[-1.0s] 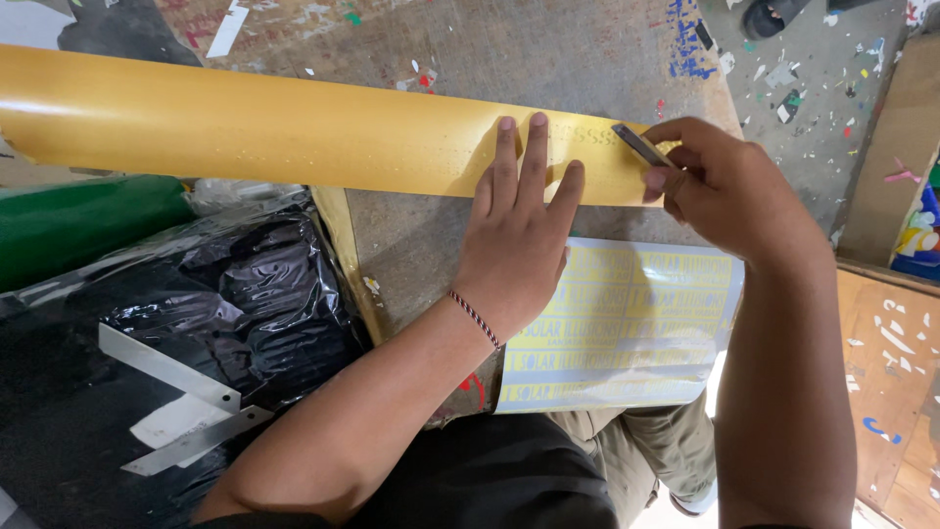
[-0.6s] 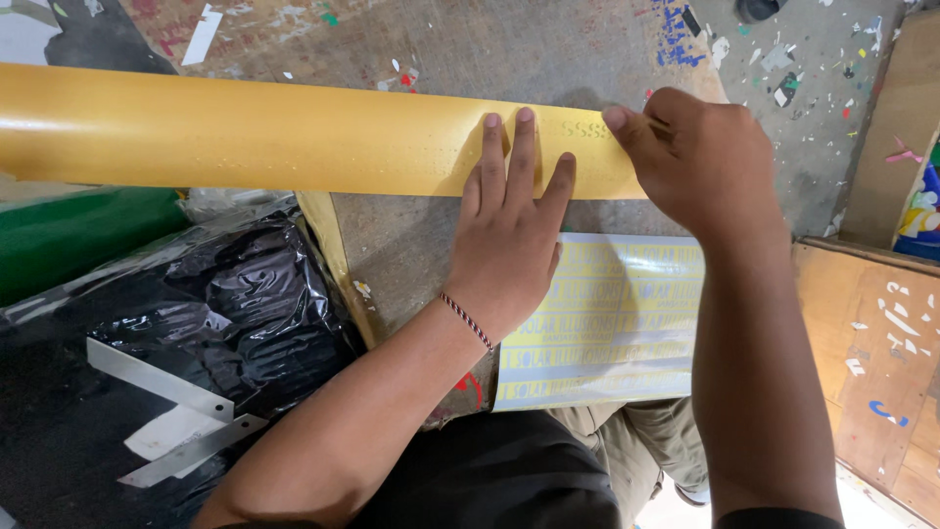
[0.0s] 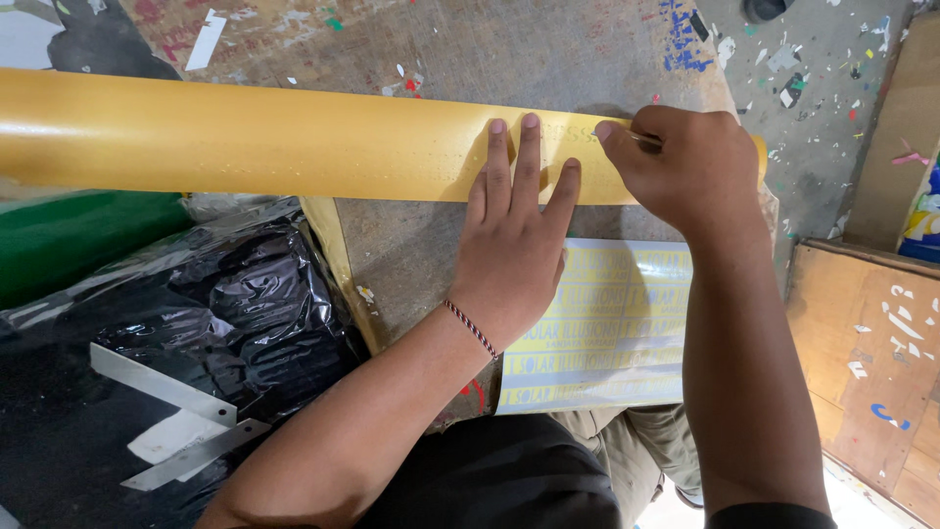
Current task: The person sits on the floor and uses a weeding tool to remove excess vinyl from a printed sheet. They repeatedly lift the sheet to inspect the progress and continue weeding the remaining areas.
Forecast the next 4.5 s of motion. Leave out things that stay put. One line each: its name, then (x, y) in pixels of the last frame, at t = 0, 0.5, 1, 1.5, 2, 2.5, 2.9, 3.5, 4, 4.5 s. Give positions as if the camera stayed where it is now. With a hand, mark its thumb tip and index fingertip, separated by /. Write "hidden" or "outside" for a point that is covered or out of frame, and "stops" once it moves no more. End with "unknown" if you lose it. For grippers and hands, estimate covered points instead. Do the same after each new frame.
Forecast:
small metal cutter blade: (643, 138) (641, 136) (642, 136) (643, 134) (643, 135) (647, 137) (644, 136) (643, 137) (653, 139) (646, 307)
right hand: (610, 126)/(634, 140) (604, 124)/(636, 147) (605, 122)/(639, 147) (605, 124)/(640, 148) (607, 123)/(639, 146) (607, 123)/(636, 146) (607, 125)/(635, 146) (606, 126)/(638, 148) (613, 126)/(639, 146) (605, 292)/(625, 307)

